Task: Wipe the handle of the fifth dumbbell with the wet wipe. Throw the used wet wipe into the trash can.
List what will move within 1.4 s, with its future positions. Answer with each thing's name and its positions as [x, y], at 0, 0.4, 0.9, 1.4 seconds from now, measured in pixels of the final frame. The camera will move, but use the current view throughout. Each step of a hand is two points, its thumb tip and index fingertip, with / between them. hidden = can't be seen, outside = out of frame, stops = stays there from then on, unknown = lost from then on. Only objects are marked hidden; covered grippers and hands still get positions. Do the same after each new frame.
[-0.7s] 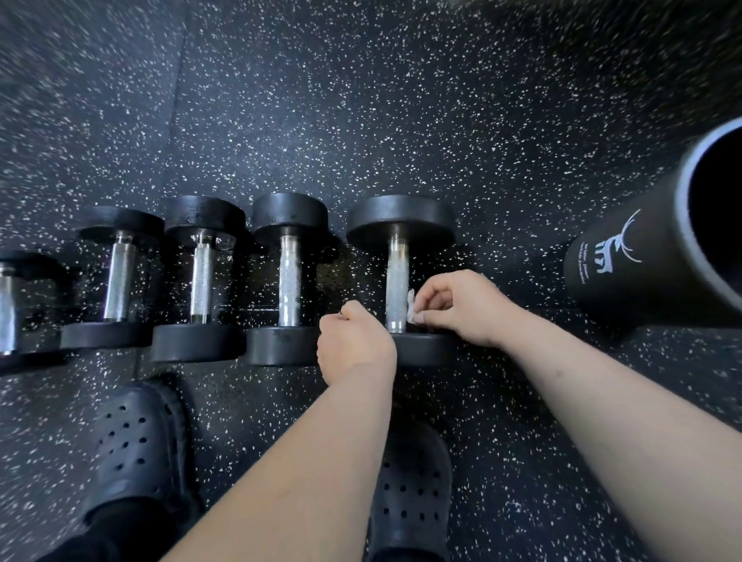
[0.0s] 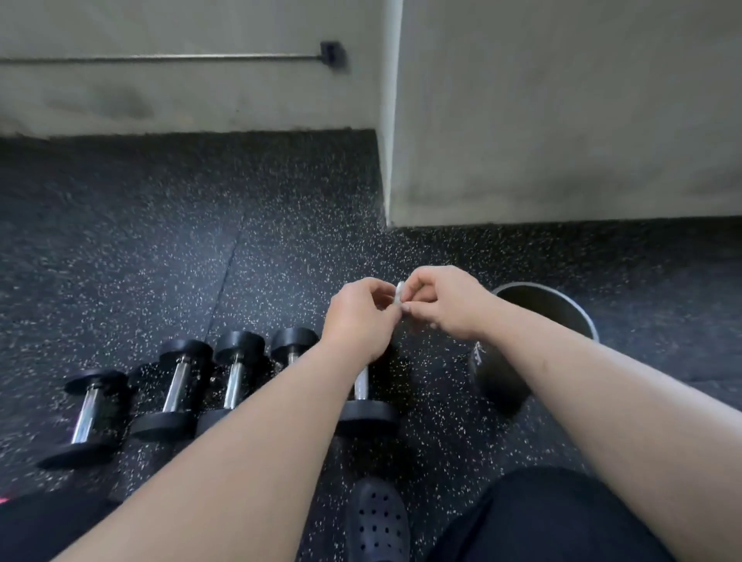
small white wet wipe: [399, 294] [470, 284] [530, 279] [544, 337]
left hand: [403, 301]/[398, 293] [458, 283]/[461, 283] [523, 271]/[522, 269] [523, 315]/[527, 311]
right hand: [405, 311]/[407, 305] [479, 296]/[487, 292] [541, 282]/[546, 278] [561, 333]/[554, 330]

